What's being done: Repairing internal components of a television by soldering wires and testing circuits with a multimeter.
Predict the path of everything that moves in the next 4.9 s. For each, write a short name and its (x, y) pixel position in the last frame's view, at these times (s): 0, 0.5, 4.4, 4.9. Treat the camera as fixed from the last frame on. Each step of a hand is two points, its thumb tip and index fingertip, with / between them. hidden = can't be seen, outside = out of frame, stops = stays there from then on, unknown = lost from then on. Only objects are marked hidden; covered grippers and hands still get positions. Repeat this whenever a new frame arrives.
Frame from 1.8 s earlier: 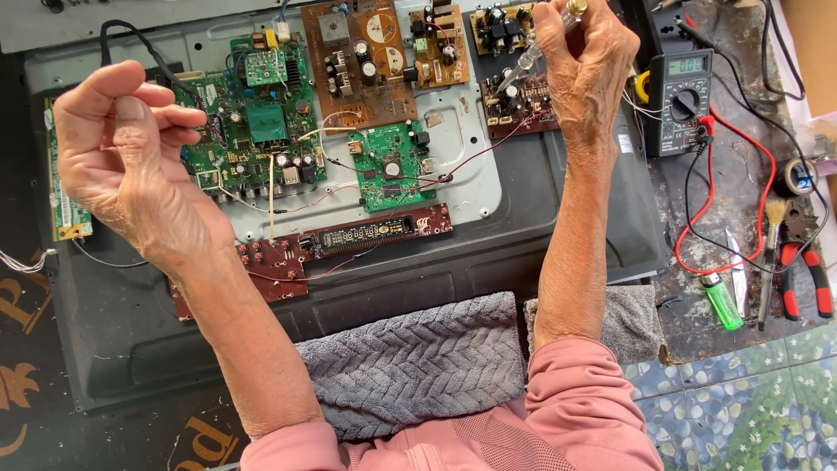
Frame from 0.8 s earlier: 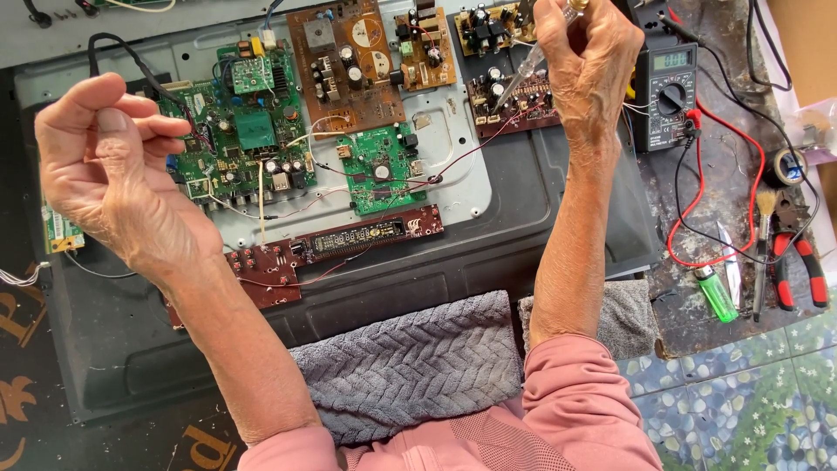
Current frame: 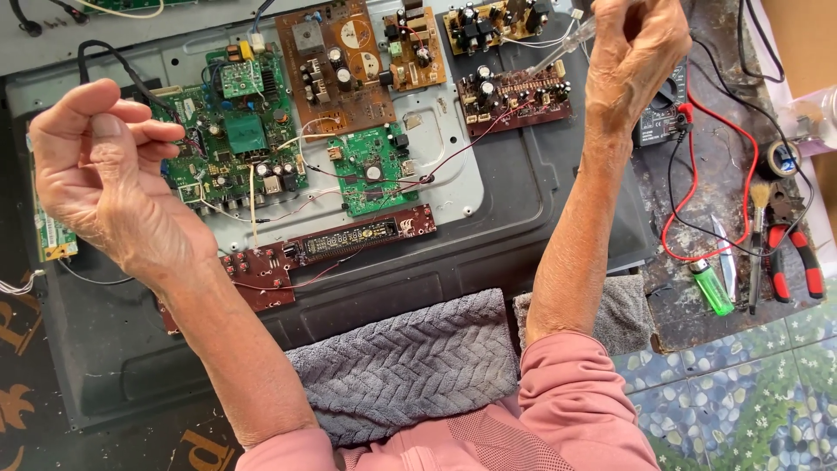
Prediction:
left hand: (99, 124)/(104, 98) (113, 123)/(118, 95) (350, 181)/(320, 178) (356, 181)/(331, 172)

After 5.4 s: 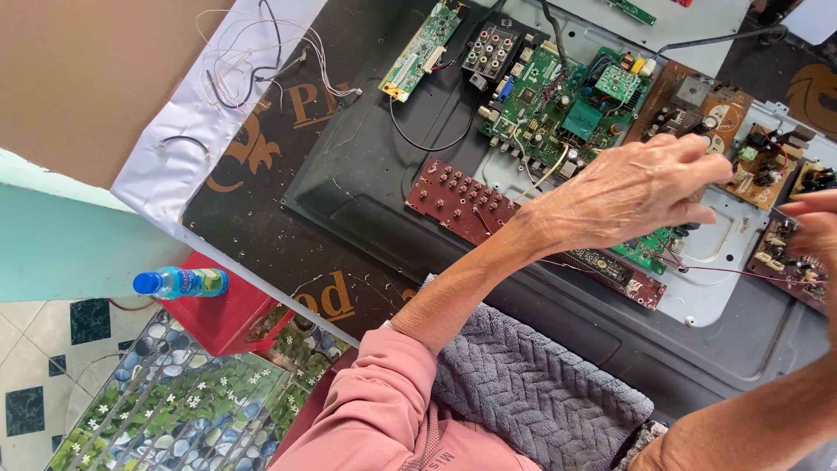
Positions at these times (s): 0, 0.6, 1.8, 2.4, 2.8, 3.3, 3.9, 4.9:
left hand: (708, 219)/(709, 186) (718, 244)/(697, 219) (715, 241)/(695, 228) (718, 236)/(698, 226) (724, 246)/(705, 227) (695, 195)/(689, 184) (716, 194)/(710, 189) (709, 190)/(701, 187)
right hand: (805, 208)/(789, 205) (700, 241)/(695, 233) (710, 258)/(698, 233) (712, 256)/(698, 233) (718, 263)/(706, 237) outside outside outside

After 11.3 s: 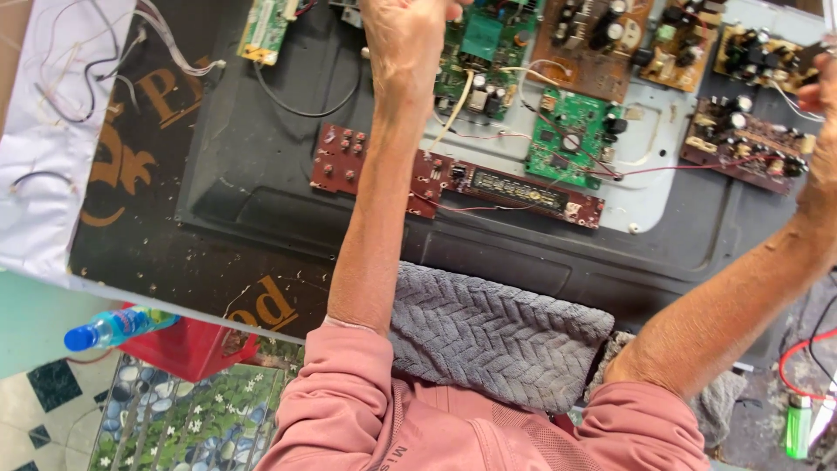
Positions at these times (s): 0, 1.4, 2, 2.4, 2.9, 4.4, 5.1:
clear tester screwdriver with gold cap: (829, 33) (816, 25) (694, 77) (676, 88) (661, 93) (644, 95) (644, 87)
left hand: outside/(487, 41) (552, 139)/(547, 147) (528, 48)/(534, 56) (523, 60)/(528, 74) (545, 42)/(550, 56) (552, 35)/(554, 36) (490, 30)/(497, 30)
right hand: (826, 63)/(817, 55) (830, 48)/(820, 33) (708, 91)/(701, 69) (686, 97)/(681, 84) (672, 105)/(672, 87) (656, 101)/(651, 84) (658, 98)/(655, 75)

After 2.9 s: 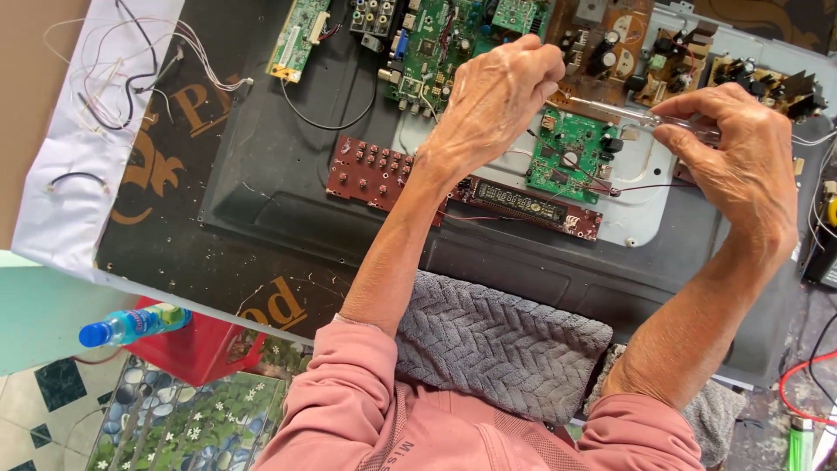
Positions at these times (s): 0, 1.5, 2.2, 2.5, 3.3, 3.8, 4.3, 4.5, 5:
clear tester screwdriver with gold cap: (649, 119) (633, 120) (632, 113) (632, 112) (629, 112) (661, 85) (666, 83) stops
left hand: (539, 70)/(544, 83) (545, 65)/(546, 65) (491, 58)/(498, 59) (456, 67)/(483, 57) (465, 76)/(483, 83) (457, 86)/(479, 74) (461, 76)/(479, 74) (458, 79)/(480, 84) (466, 76)/(479, 84)
right hand: (659, 130)/(658, 113) (644, 126)/(639, 110) (645, 123)/(642, 103) (644, 122)/(641, 102) (644, 120)/(641, 97) (649, 86)/(681, 58) (660, 67)/(680, 68) (657, 70)/(680, 60) (661, 64)/(683, 59)

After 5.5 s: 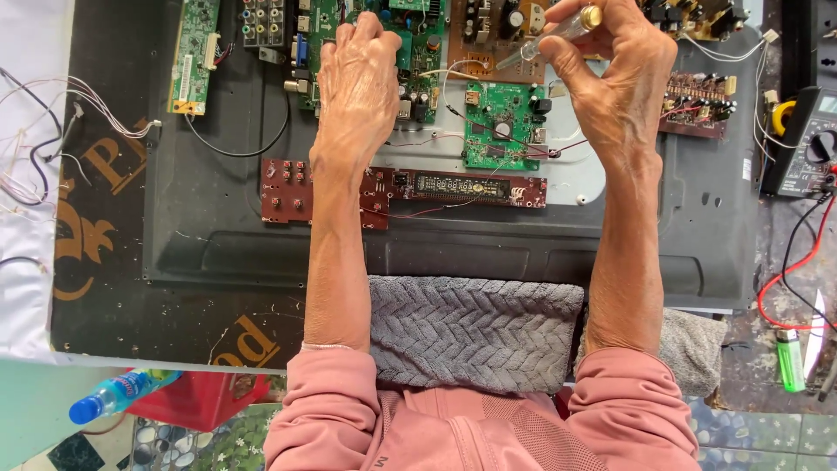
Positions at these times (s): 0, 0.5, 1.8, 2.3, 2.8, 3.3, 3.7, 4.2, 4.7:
clear tester screwdriver with gold cap: (544, 42) (539, 44) (546, 39) (571, 50) (555, 58) (548, 61) (540, 66) (537, 66) (518, 75)
left hand: (366, 71)/(385, 75) (364, 74)/(386, 73) (370, 69)/(384, 78) (462, 94)/(450, 78) (452, 92)/(446, 103) (454, 115)/(453, 124) (441, 114)/(436, 128) (442, 111)/(448, 121) (433, 118)/(449, 124)
right hand: (541, 32)/(555, 23) (540, 38)/(548, 24) (546, 32)/(558, 14) (574, 24)/(583, 34) (555, 38)/(566, 34) (551, 36)/(560, 45) (544, 40)/(555, 39) (539, 50)/(547, 28) (518, 62)/(519, 42)

